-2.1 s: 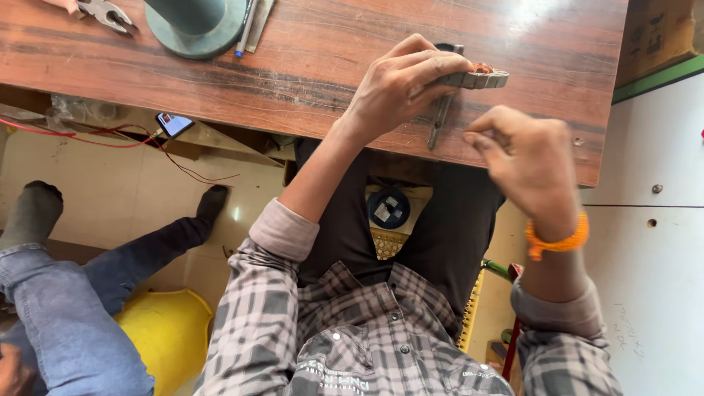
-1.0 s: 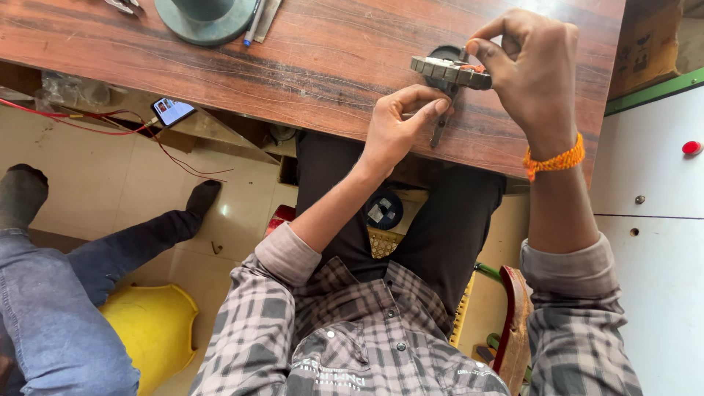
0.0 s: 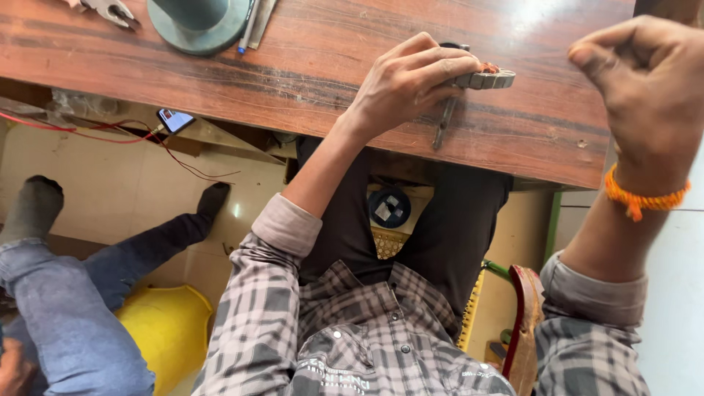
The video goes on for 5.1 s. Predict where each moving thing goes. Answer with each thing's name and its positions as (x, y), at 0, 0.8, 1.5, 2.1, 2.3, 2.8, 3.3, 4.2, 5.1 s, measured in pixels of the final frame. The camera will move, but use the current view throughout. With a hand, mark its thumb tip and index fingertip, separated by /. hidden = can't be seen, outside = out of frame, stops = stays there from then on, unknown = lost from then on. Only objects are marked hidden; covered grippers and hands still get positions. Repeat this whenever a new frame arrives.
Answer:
left hand: (464, 92)/(482, 57) (443, 125)/(455, 115) (446, 96)/(449, 91) (466, 94)/(481, 56) (461, 95)/(473, 63) (452, 118)/(476, 100) (454, 124)/(451, 115) (466, 101)/(457, 95) (465, 96)/(476, 63)
right hand: (572, 44)/(582, 43) (477, 167)/(478, 163) (482, 29)/(483, 25) (557, 19)/(559, 25) (548, 83)/(550, 79) (465, 143)/(465, 141) (488, 123)/(496, 121) (513, 24)/(516, 22) (454, 144)/(460, 142)

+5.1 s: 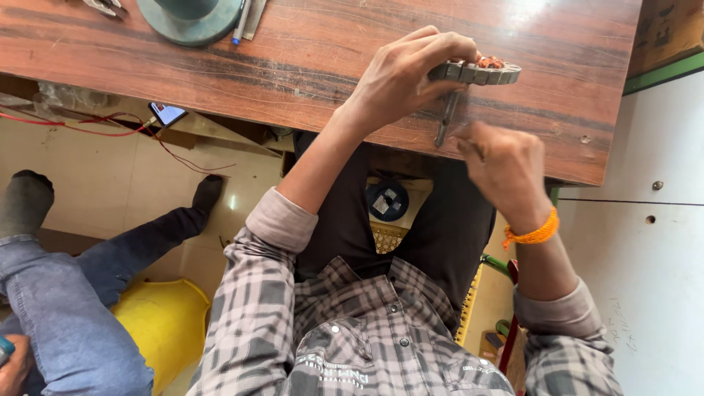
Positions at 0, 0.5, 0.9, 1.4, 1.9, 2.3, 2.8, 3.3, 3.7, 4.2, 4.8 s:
left hand: (465, 89)/(476, 56) (451, 115)/(452, 101) (457, 104)/(459, 94) (456, 86)/(455, 83) (472, 90)/(492, 50) (461, 88)/(474, 49) (453, 110)/(475, 100) (451, 114)/(449, 101) (452, 100)/(455, 97) (463, 81)/(460, 77) (471, 92)/(482, 56)
right hand: (453, 139)/(459, 136) (511, 130)/(516, 125) (487, 32)/(483, 32) (499, 12)/(500, 9) (556, 35)/(562, 30) (502, 106)/(503, 97) (461, 140)/(460, 136) (494, 101)/(498, 98) (481, 28)/(482, 25) (521, 17)/(526, 10) (574, 64)/(574, 65)

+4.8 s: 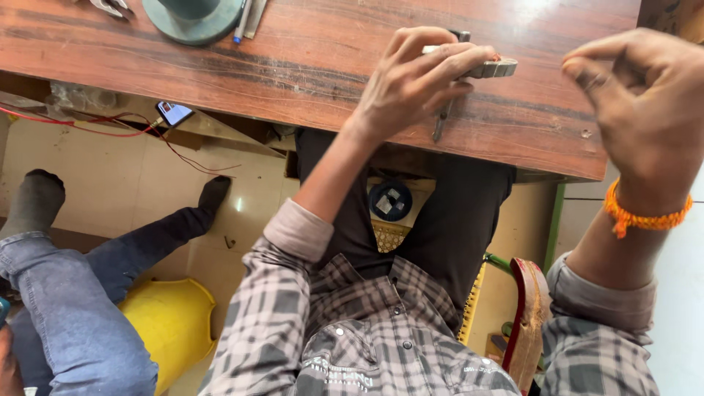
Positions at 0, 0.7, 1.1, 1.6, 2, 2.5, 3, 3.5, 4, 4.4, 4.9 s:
grey marker pen with blue end: (245, 17) (245, 17) (245, 17) (245, 17) (245, 17) (245, 17) (245, 17) (245, 17) (245, 17) (245, 17) outside
left hand: (470, 90)/(481, 53) (462, 82)/(482, 45) (465, 81)/(486, 43) (448, 112)/(456, 104) (453, 108)/(457, 94) (460, 104)/(464, 96) (456, 76)/(454, 73) (464, 82)/(479, 46) (461, 87)/(472, 47) (460, 83)/(470, 37) outside
right hand: (574, 59)/(574, 61) (483, 115)/(485, 110) (483, 125)/(479, 120) (472, 149)/(469, 142) (480, 59)/(489, 57) (476, 33)/(479, 21) (504, 7)/(509, 2) (565, 7)/(569, 3) (479, 127)/(478, 122) (444, 170)/(443, 170) (407, 238)/(403, 230)

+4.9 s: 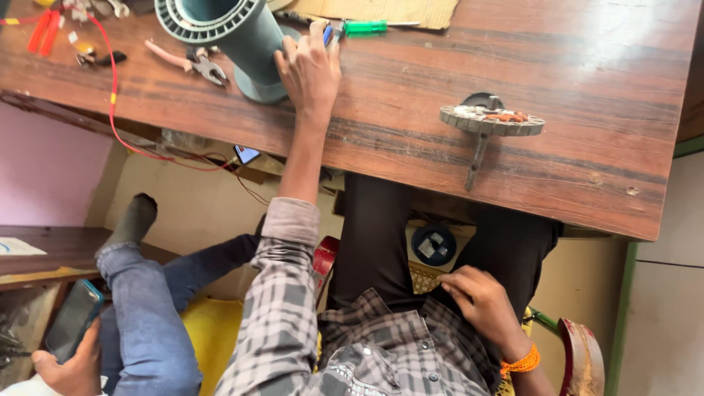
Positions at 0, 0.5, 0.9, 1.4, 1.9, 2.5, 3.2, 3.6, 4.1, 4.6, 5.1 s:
grey marker pen with blue end: (329, 34) (340, 57) (330, 48) (469, 304) (494, 292) (512, 323) (654, 275) (576, 190) (575, 209) (536, 284) (538, 293)
blue pen cap: (328, 34) (344, 54) (336, 47) (437, 280) (461, 278) hidden hidden hidden hidden (463, 270) (469, 279)
left hand: (337, 33)/(320, 10) (346, 56)/(340, 40) (350, 48)/(342, 28) (455, 298)/(460, 293) (467, 292)/(478, 279) (466, 321)/(468, 321) (468, 298)/(488, 293) (467, 305)/(487, 302) (465, 306)/(485, 304) (470, 276)/(481, 273) (469, 282)/(484, 283)
right hand: (446, 289)/(443, 280) (439, 314)/(432, 302) (453, 320)/(446, 307) (498, 326)/(468, 282) (512, 293)/(486, 295) (487, 304)/(474, 309) (639, 270)/(657, 235) (546, 165)/(559, 156) (534, 181)/(544, 177) (509, 276)/(510, 261) (516, 285)/(509, 284)

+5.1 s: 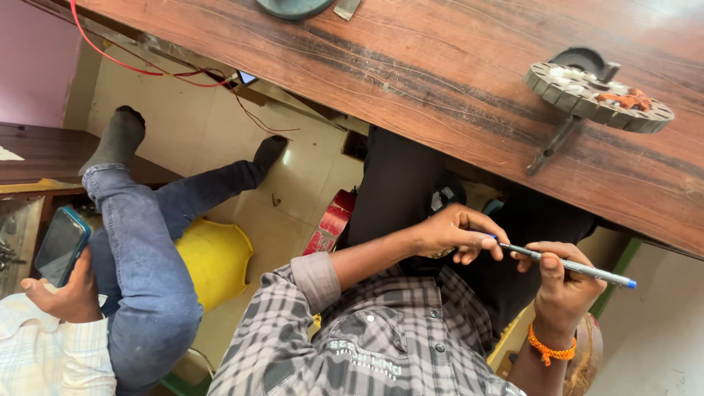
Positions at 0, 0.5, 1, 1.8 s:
grey marker pen with blue end: (568, 265) (551, 269) (522, 256) (489, 261)
left hand: (490, 241)/(504, 242) (481, 240)/(494, 242) (482, 247)/(493, 245) (479, 228)/(472, 249)
right hand: (546, 254)/(534, 249) (524, 254)/(519, 247) (497, 242)/(495, 239) (488, 258)/(489, 256)

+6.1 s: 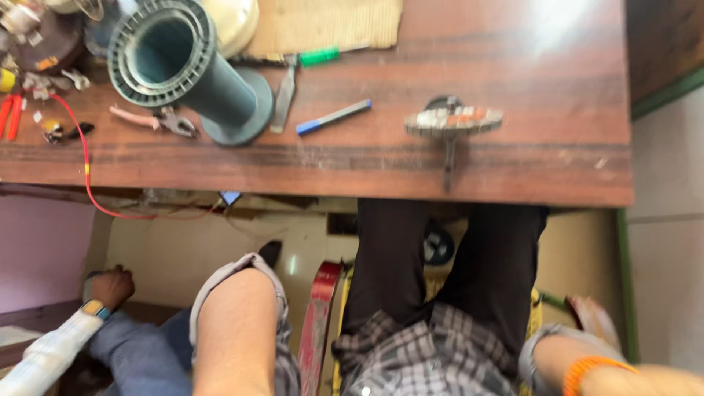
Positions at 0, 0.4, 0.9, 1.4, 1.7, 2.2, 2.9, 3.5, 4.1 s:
left hand: (143, 264)/(139, 265) (307, 296)/(320, 290) (425, 172)/(462, 149) (445, 167)/(457, 151) (460, 162)/(460, 155) (464, 142)/(466, 142) (462, 148)/(472, 118) (455, 163)/(470, 152) (458, 151)/(460, 151)
right hand: (657, 307)/outside (473, 150)/(482, 141) (464, 155)/(464, 152) (492, 172)/(493, 161) (473, 143)/(481, 136) (475, 91)/(476, 86) (502, 132)/(505, 124) (479, 177)/(474, 169) (462, 108)/(463, 101)

